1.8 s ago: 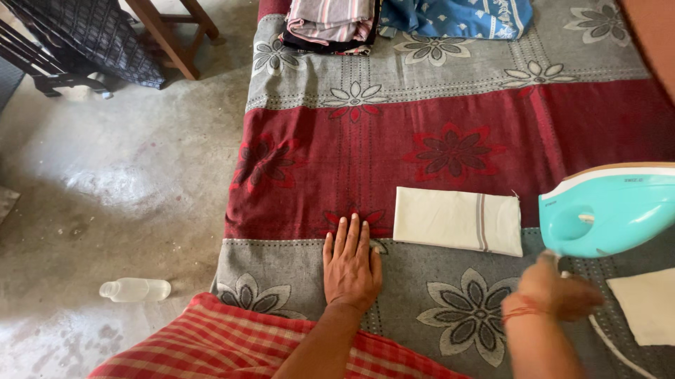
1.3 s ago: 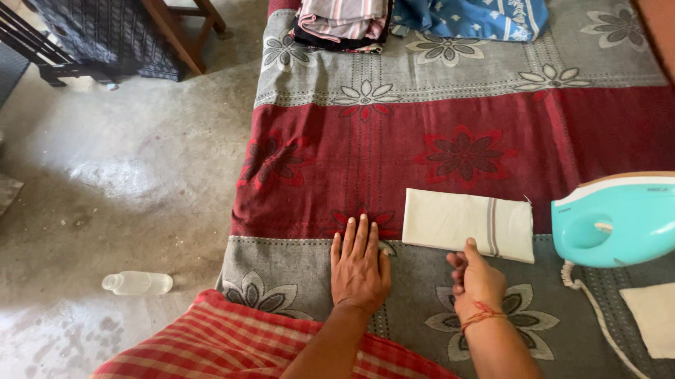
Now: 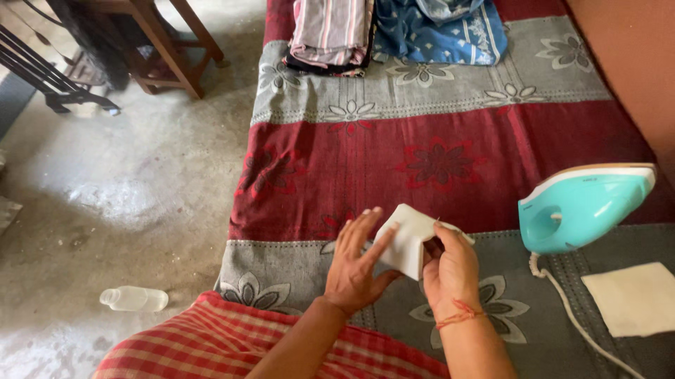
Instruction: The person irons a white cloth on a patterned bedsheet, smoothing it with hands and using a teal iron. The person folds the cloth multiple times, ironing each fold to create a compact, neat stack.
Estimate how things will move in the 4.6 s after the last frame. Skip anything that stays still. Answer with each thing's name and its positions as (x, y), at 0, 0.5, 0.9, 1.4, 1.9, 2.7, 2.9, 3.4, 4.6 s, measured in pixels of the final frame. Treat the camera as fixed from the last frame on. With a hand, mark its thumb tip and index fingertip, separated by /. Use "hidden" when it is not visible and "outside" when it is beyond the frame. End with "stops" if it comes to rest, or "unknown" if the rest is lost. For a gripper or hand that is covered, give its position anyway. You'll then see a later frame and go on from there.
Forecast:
white cloth with gray stripes: (413, 236) (413, 220) (425, 222) (414, 226) (407, 246) (393, 237) stops
left hand: (398, 275)/(393, 222) (400, 247)/(420, 232) (400, 231)/(410, 217) (393, 209)/(391, 201) (362, 206)/(369, 218) (348, 204)/(337, 206) (356, 215)/(349, 202) (379, 237)/(370, 209) (329, 244)/(316, 222)
right hand: (442, 226)/(441, 223) (442, 219)/(440, 218) (447, 224)/(454, 220) (438, 233)/(450, 227) (461, 224)/(457, 224) (439, 226)/(447, 205) (399, 236)/(408, 207) (388, 247)/(409, 215) (510, 239)/(531, 249)

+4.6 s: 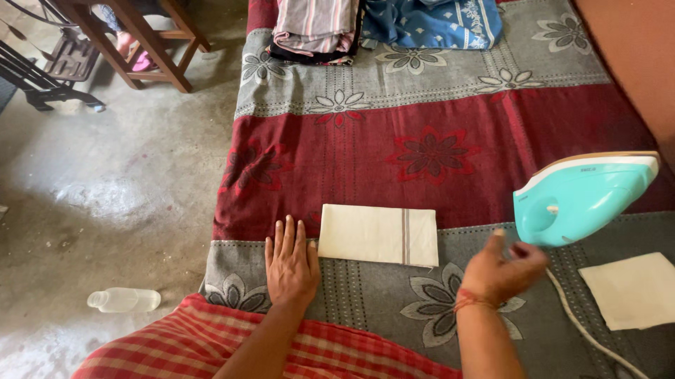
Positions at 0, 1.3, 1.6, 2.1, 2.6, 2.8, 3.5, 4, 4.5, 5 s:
teal iron: (580, 198) (378, 257) (375, 255) (363, 251) (335, 246) (330, 240) (318, 259) (350, 268) (394, 262) (425, 245)
left hand: (312, 244)/(299, 221) (306, 247)/(293, 223) (304, 246)/(292, 223) (302, 247)/(291, 224) (300, 248)/(290, 222) (297, 248)/(290, 222) (288, 249)/(283, 223) (314, 248)/(305, 225) (319, 247)/(309, 229) (320, 246)/(309, 228)
right hand: (499, 233)/(519, 243) (388, 242)/(391, 254) (382, 239)/(387, 256) (377, 231)/(374, 252) (347, 226)/(345, 244) (338, 221)/(336, 237) (320, 243)/(324, 263) (350, 252)/(363, 273) (402, 244)/(411, 268) (437, 222)/(443, 246)

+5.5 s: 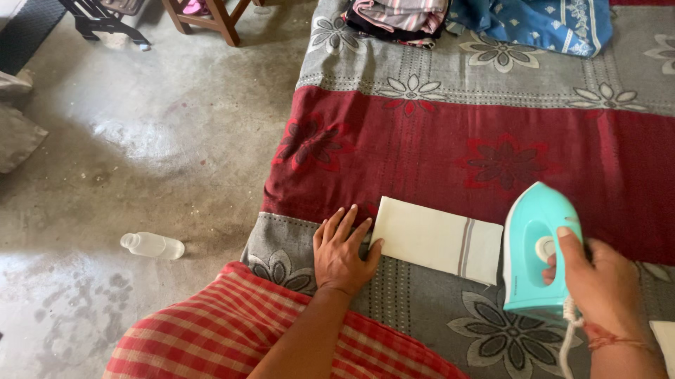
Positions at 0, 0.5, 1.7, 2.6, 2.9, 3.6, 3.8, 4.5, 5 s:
white cloth with gray stripes: (436, 240) (436, 240) (436, 240) (431, 239) (431, 236) (454, 242) (460, 244) (459, 243) (463, 248)
teal iron: (541, 251) (606, 196) (602, 226) stops
left hand: (379, 240)/(368, 220) (378, 240)/(368, 220) (378, 240)/(367, 220) (386, 223)/(369, 220) (383, 216)/(366, 209) (445, 217)/(432, 211) (463, 220)/(447, 211) (484, 251)/(481, 238) (491, 266)/(494, 241)
right hand: (562, 231)/(552, 252) (574, 241)/(610, 227) (612, 276)/outside (468, 276)/(475, 264) (476, 274)/(493, 255) (514, 268)/(524, 252) (517, 268)/(526, 253) (532, 270)/(538, 248) (550, 262)/(554, 260)

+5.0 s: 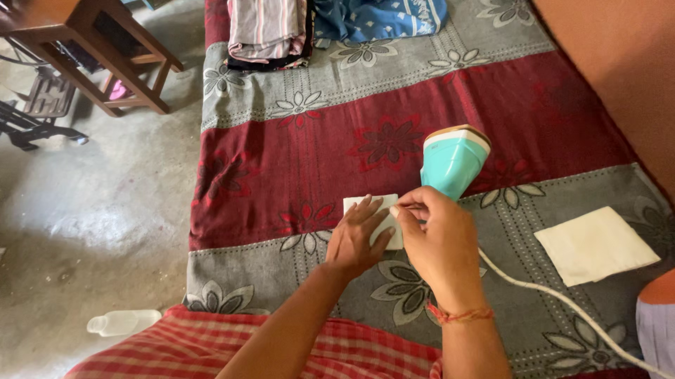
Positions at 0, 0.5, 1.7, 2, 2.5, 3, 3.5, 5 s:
teal iron: (455, 163) (455, 163) (455, 163) (455, 163) (455, 163) (453, 168) (417, 220) (383, 236)
left hand: (390, 229)/(386, 206) (408, 244)/(400, 206) (388, 226)/(373, 194) (401, 231)/(390, 197) (335, 229)/(323, 202) (318, 239)/(307, 213) (315, 238)/(308, 214) (309, 239)/(305, 218)
right hand: (395, 207)/(401, 204) (419, 185)/(431, 187) (435, 193)/(463, 190) (430, 200)/(470, 194) (425, 205)/(465, 195) (431, 209)/(441, 188) (428, 192)/(424, 214) (395, 209)/(394, 240)

